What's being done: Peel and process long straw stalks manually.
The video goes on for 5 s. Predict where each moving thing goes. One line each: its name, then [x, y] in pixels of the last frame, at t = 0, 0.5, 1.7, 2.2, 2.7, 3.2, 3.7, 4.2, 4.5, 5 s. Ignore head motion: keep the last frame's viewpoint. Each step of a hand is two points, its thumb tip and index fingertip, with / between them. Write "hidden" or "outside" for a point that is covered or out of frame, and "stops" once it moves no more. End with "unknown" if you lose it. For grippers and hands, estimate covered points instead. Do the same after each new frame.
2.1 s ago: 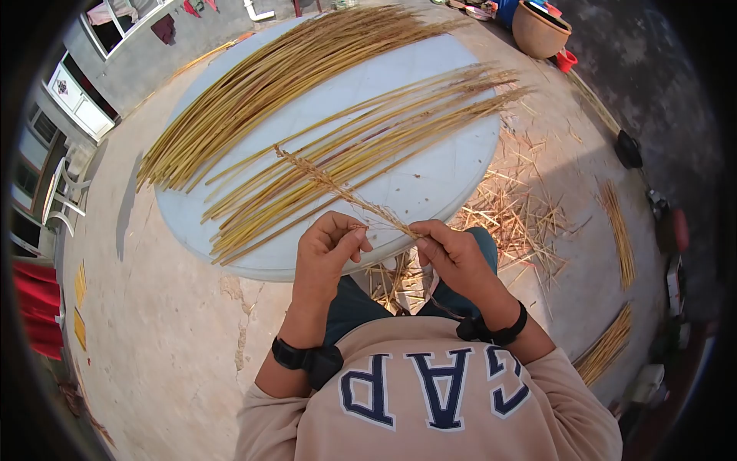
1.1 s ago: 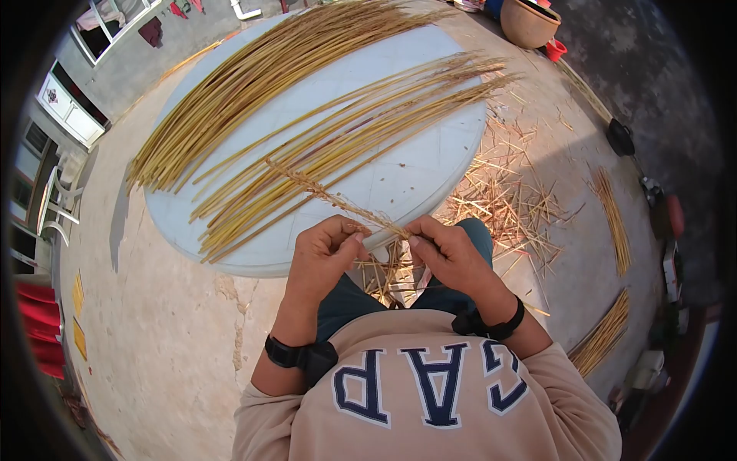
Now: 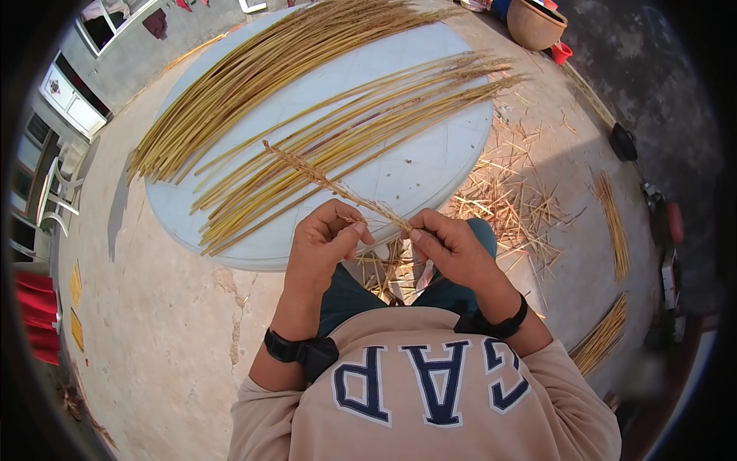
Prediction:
left hand: [359, 226]/[362, 222] [368, 230]/[369, 220] [360, 227]/[367, 220] [336, 221]/[340, 219] [353, 221]/[356, 216] [345, 227]/[346, 220] [320, 219]/[326, 216] [352, 228]/[357, 224] [349, 226]/[348, 225] [347, 227]/[341, 225]

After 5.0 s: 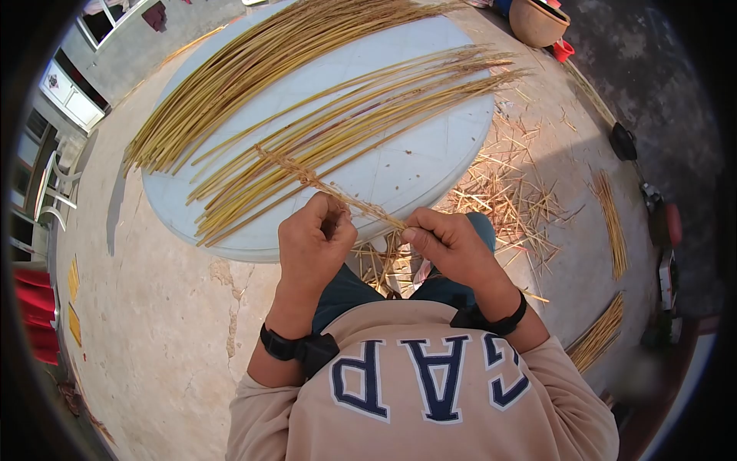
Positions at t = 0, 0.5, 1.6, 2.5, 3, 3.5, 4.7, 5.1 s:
left hand: [345, 217]/[339, 216] [328, 213]/[330, 213] [334, 216]/[343, 215] [340, 219]/[346, 215] [341, 220]/[348, 216] [337, 220]/[343, 217] [367, 233]/[363, 228] [354, 220]/[360, 226]
right hand: [406, 236]/[410, 238] [412, 232]/[414, 236] [409, 234]/[415, 236] [408, 236]/[414, 238] [408, 236]/[414, 237] [407, 238]/[411, 239] [409, 227]/[411, 218] [408, 230]/[406, 217]

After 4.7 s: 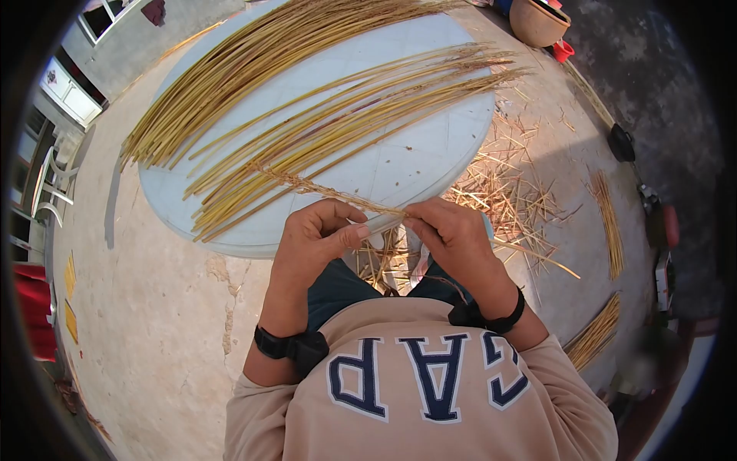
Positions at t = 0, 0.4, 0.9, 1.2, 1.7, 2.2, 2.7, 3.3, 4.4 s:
straw stalk with seed head: [391, 212] [386, 216] [386, 222] [385, 223] [385, 222] [382, 223] [388, 208] [306, 216] [179, 200]
left hand: [368, 229]/[362, 224] [354, 215]/[360, 222] [351, 224]/[358, 227] [348, 223]/[356, 225] [346, 220]/[353, 221] [346, 219]/[353, 222] [349, 217]/[351, 205] [178, 241]/[207, 229] [176, 203]/[193, 199]
right hand: [410, 223]/[412, 214] [408, 226]/[406, 212] [405, 230]/[408, 223] [402, 234]/[406, 227] [402, 234]/[405, 227] [399, 238]/[399, 229] [410, 224]/[411, 215] [399, 220]/[398, 172] [461, 159]/[479, 131]

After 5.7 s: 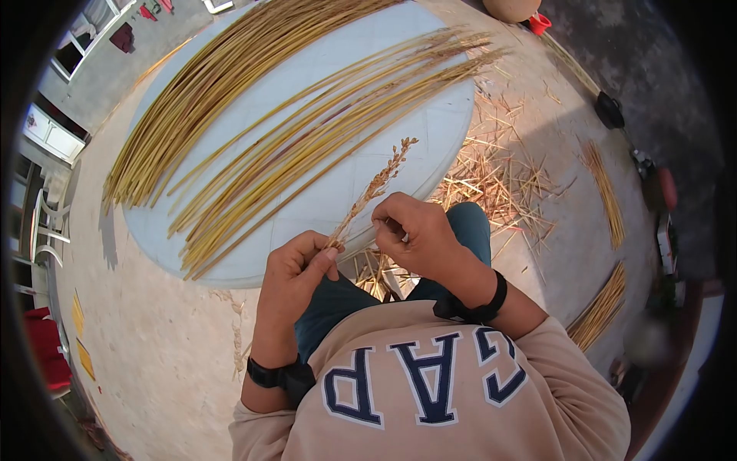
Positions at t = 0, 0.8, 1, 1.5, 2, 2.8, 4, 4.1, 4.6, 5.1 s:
straw stalk with seed head: [333, 240] [329, 242] [337, 245] [344, 243] [341, 242] [348, 249] [341, 252] [341, 252] [346, 252] [321, 251]
left hand: [333, 250]/[340, 251] [334, 252]/[339, 248] [340, 254]/[344, 237] [339, 251]/[345, 239] [335, 250]/[340, 255] [344, 260]/[341, 258] [342, 263]/[333, 258] [343, 261]/[333, 257] [346, 264]/[339, 259] [323, 261]/[316, 258]
right hand: [378, 227]/[381, 222] [395, 227]/[404, 223] [373, 233]/[377, 230] [368, 224]/[367, 229] [372, 228]/[368, 227] [372, 236]/[366, 231] [374, 232]/[373, 235] [376, 232]/[376, 232] [385, 229]/[394, 223] [426, 182]/[431, 176]

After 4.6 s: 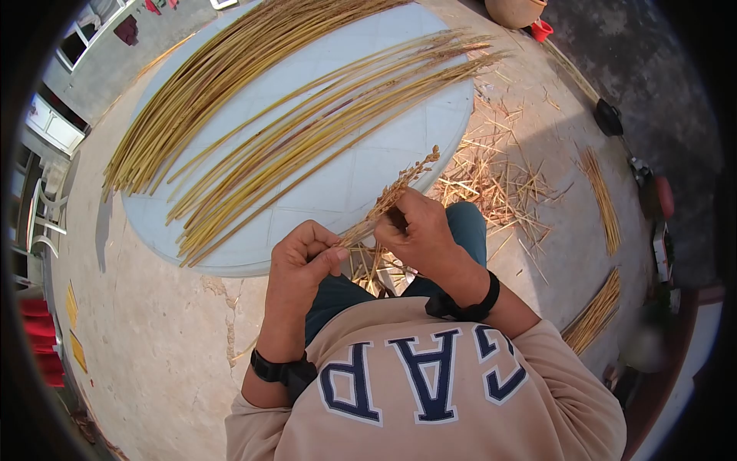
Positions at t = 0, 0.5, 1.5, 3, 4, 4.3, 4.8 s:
straw stalk with seed head: [344, 240] [319, 239] [337, 232] [330, 236] [336, 242] stops
left hand: [344, 251]/[337, 247] [321, 248]/[315, 245] [333, 241]/[336, 241] [322, 243]/[323, 246] [330, 248]/[339, 252] [323, 245]/[335, 251] [333, 245]/[342, 250]
right hand: [383, 218]/[392, 212] [424, 174]/[429, 170] [365, 224]/[359, 223] [377, 207]/[370, 198] [395, 199]/[402, 199] [394, 208]/[402, 206] [365, 234]/[364, 228]

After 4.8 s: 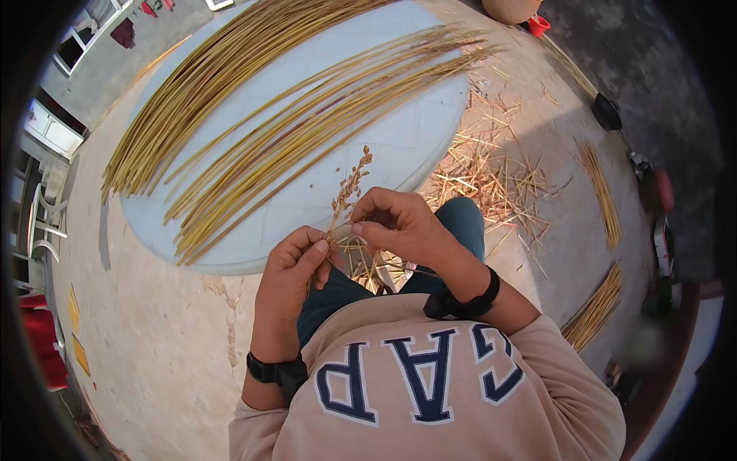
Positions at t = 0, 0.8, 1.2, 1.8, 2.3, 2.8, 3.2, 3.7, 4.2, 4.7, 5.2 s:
straw stalk with seed head: [329, 234] [335, 235] [329, 232] [322, 236] [316, 231] [327, 238] [308, 236] [321, 234] [328, 234] [316, 235] [321, 237]
right hand: [357, 229]/[357, 223] [352, 229]/[348, 223] [354, 233]/[352, 230] [359, 238]/[360, 231] [378, 217]/[375, 205] [358, 246]/[353, 239] [410, 186]/[415, 182] [364, 241]/[355, 220] [371, 219]/[372, 212] [372, 234]/[364, 213] [358, 246]/[355, 240]

